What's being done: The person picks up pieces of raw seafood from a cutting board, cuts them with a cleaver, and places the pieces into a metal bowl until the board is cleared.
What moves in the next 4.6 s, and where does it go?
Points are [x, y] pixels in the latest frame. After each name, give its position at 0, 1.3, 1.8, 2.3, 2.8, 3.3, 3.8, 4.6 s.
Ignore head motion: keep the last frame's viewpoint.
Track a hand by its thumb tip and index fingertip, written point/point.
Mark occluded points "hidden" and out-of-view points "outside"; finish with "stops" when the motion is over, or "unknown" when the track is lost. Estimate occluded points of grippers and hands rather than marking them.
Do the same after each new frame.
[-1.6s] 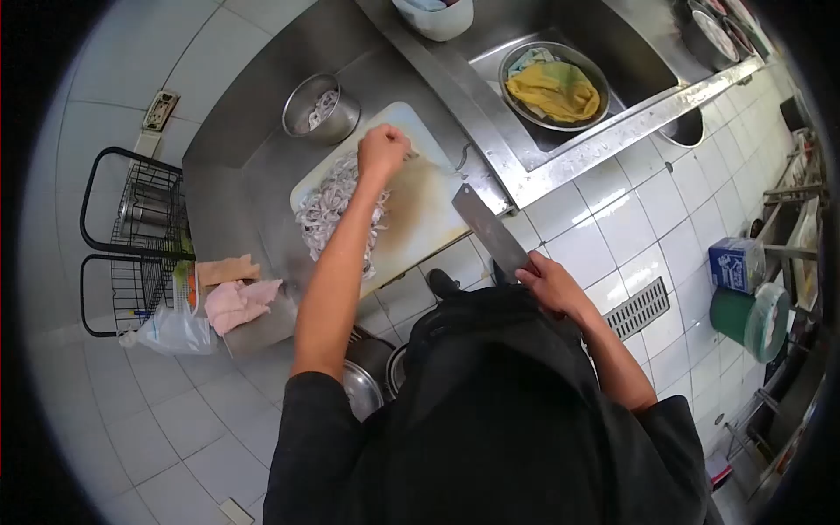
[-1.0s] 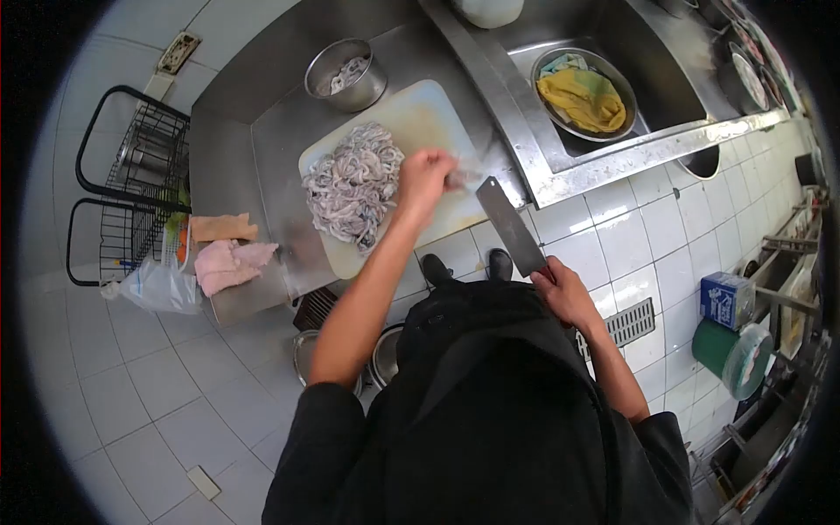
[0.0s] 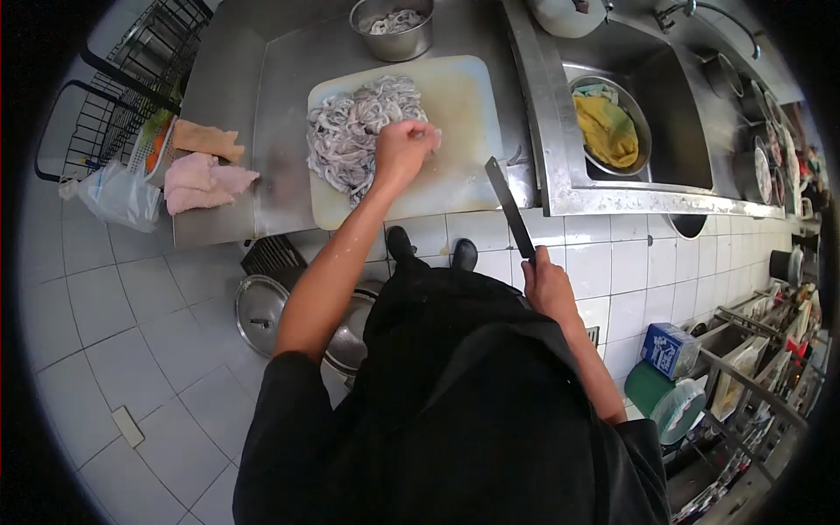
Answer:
steel cleaver: [511, 211] [489, 191] [538, 235] [535, 231] [520, 212] [511, 198] [511, 182] [515, 190]
raw squid tentacle piece: [433, 140] [468, 165] [496, 163] [504, 156] [450, 95] [384, 7] hidden hidden
small raw squid piece: hidden hidden hidden hidden hidden hidden [392, 109] [379, 34]
left hand: [435, 137]/[434, 132] [462, 175]/[460, 170] [496, 172]/[494, 155] [490, 161]/[491, 156] [454, 79]/[445, 78] outside [404, 134]/[392, 124] [375, 25]/[373, 28]
right hand: [527, 264]/[535, 261] [510, 243]/[521, 241] [550, 290]/[556, 296] [544, 284]/[547, 288] [527, 265]/[532, 272] [515, 251]/[520, 259] [517, 235]/[522, 243] [525, 244]/[531, 247]

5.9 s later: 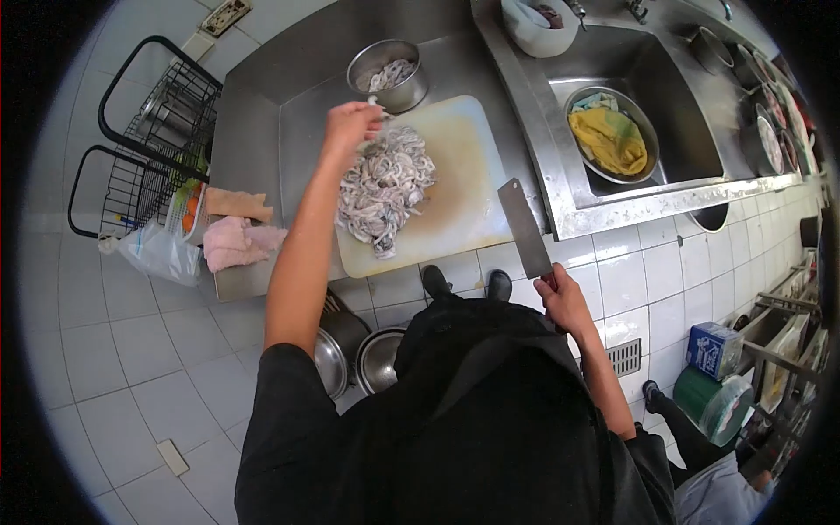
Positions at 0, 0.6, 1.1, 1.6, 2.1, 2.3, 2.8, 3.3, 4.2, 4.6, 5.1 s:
steel cleaver: [525, 230] [525, 234] [526, 234] [527, 236] [527, 235] [527, 236] [527, 236] [528, 238] [530, 242] [530, 244] [536, 259]
long raw squid tentacle piece: hidden hidden [400, 161] [381, 124] [380, 111] [407, 116] [499, 120] [460, 177] [480, 143] [527, 149] [470, 207]
left hand: [377, 108]/[378, 111] [415, 166]/[408, 163] [401, 163]/[394, 162] [385, 119]/[377, 124] [373, 74]/[369, 75] [406, 91]/[403, 93] [451, 46]/[450, 45] [460, 130]/[450, 110] [476, 138]/[475, 132] [529, 122]/[527, 113] [461, 206]/[460, 200]
right hand: [537, 283]/[546, 283] [535, 287]/[545, 288] [536, 286]/[546, 287] [537, 289]/[546, 290] [537, 288]/[547, 289] [538, 289]/[548, 289] [538, 289]/[548, 288] [541, 289]/[551, 289] [542, 294]/[550, 293] [541, 294]/[549, 292] [553, 310]/[563, 306]

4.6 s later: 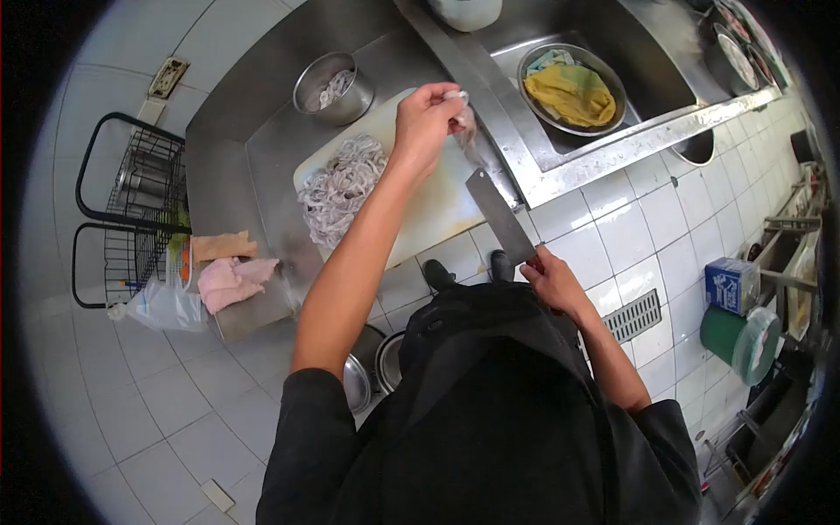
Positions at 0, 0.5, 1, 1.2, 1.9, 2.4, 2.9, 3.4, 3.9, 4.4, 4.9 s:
steel cleaver: [501, 219] [511, 233] [461, 183] [481, 212] [502, 230] [475, 224] [467, 218] [488, 225] [506, 219] stops
long raw squid tentacle piece: [466, 126] [435, 197] [432, 208] [426, 206] [433, 186] [433, 186] [433, 193] [433, 188] [439, 183] [465, 167] [443, 167]
left hand: [459, 98]/[457, 90] [425, 198]/[424, 192] [422, 215]/[420, 211] [412, 208]/[409, 202] [444, 224]/[440, 203] [442, 223]/[437, 218] [440, 225]/[435, 218] [439, 226]/[434, 223] [431, 207]/[423, 196] [462, 179]/[456, 170] [436, 164]/[434, 162]
right hand: [524, 268]/[533, 264] [540, 282]/[549, 276] [498, 241]/[505, 233] [517, 255]/[525, 248] [535, 276]/[544, 271] [514, 263]/[522, 257] [509, 266]/[515, 256] [525, 270]/[531, 262] [530, 265]/[536, 272] [527, 270]/[535, 277] [523, 269]/[529, 276]

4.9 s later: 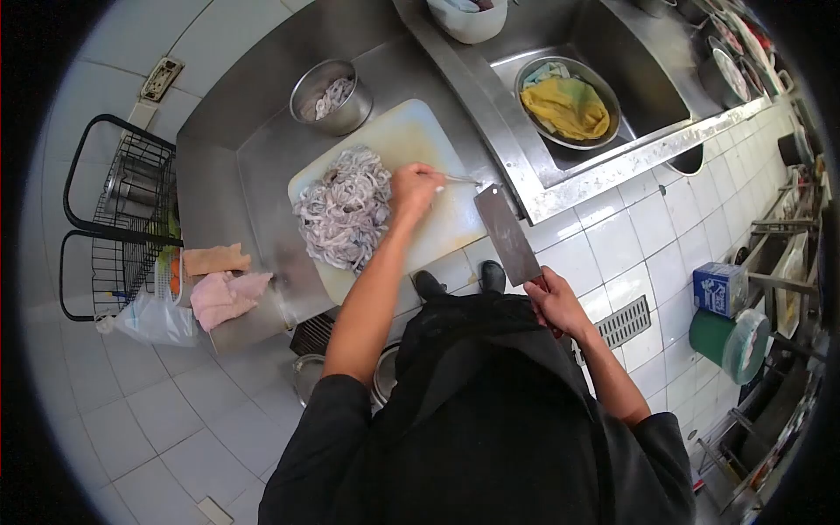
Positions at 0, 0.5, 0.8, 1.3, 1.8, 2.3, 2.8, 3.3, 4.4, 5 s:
steel cleaver: [508, 236] [497, 228] [491, 217] [494, 216] [495, 216] [496, 214] [499, 217] [503, 222] [466, 179] [497, 234]
long raw squid tentacle piece: [445, 181] [309, 84] hidden hidden hidden hidden hidden hidden hidden hidden
raw squid tentacle piece: hidden hidden hidden hidden hidden hidden [379, 209] [386, 150] [426, 214] [399, 204]
left hand: [438, 178]/[436, 176] [304, 73]/[301, 75] [376, 150]/[380, 139] [349, 133]/[351, 127] [350, 134]/[353, 122] [380, 217]/[376, 214] [378, 207]/[373, 205] [381, 138]/[379, 136] [414, 228]/[414, 232] [384, 205]/[385, 205]
right hand: [527, 284]/[532, 291] [511, 278]/[517, 285] [503, 268]/[510, 274] [508, 266]/[515, 272] [510, 268]/[517, 272] [513, 264]/[521, 269] [520, 266]/[523, 267] [521, 274]/[530, 275] [497, 246]/[504, 236] [527, 281]/[536, 273]

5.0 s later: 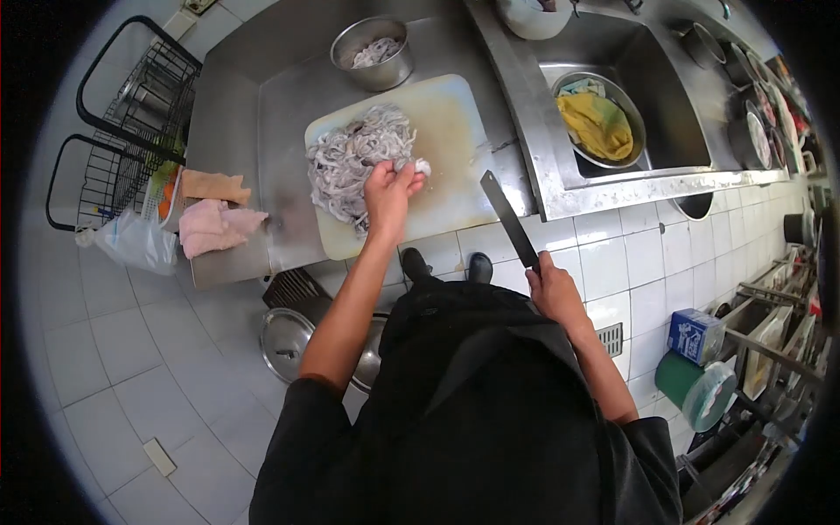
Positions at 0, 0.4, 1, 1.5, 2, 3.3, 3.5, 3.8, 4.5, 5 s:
steel cleaver: [511, 220] [515, 232] [494, 227] [496, 236] [522, 240] [516, 231] [515, 226] [510, 224] [505, 207] [509, 213]
raw squid tentacle piece: [423, 168] [465, 185] [461, 185] [465, 183] [472, 176] [446, 112] [406, 64] [365, 44] hidden hidden
left hand: [410, 164]/[409, 164] [454, 216]/[439, 204] [457, 207]/[452, 197] [442, 198]/[440, 190] [461, 187]/[462, 180] [452, 104]/[449, 103] [402, 55]/[401, 54] [368, 29]/[361, 16] [385, 107]/[383, 106] [402, 108]/[398, 103]
right hand: [530, 273]/[540, 267] [536, 284]/[545, 282] [518, 276]/[527, 274] [525, 286]/[535, 281] [542, 290]/[550, 292] [531, 284]/[539, 285] [528, 280]/[537, 281] [521, 279]/[531, 282] [516, 260]/[527, 261] [523, 267]/[533, 266]

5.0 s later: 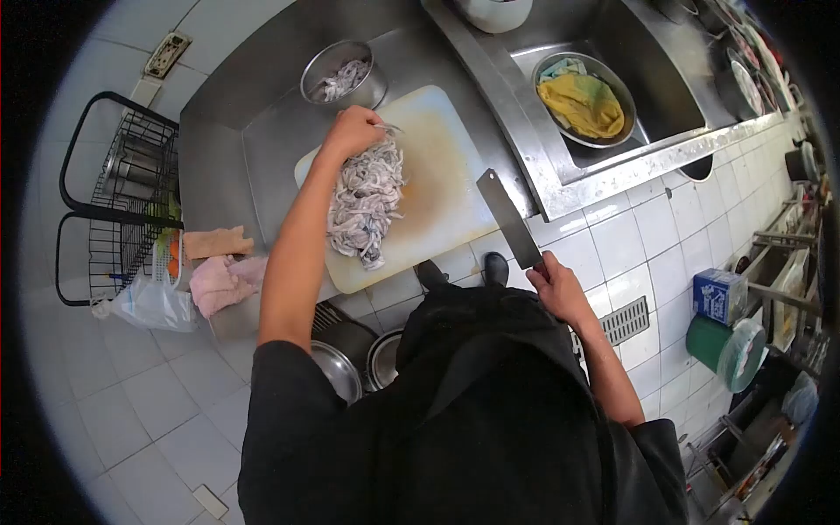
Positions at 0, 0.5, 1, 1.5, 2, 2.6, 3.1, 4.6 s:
raw squid piece with dark tip: [387, 130] [401, 114] [431, 172] [428, 175] [429, 185] [426, 188] stops
small raw squid piece: hidden hidden hidden hidden hidden [430, 187] [335, 61] hidden
left hand: [382, 133]/[377, 128] [390, 110]/[393, 97] [421, 188]/[419, 186] [423, 186]/[420, 178] [417, 181]/[413, 180] [427, 192]/[428, 179] [336, 63]/[328, 57] [360, 232]/[346, 220]

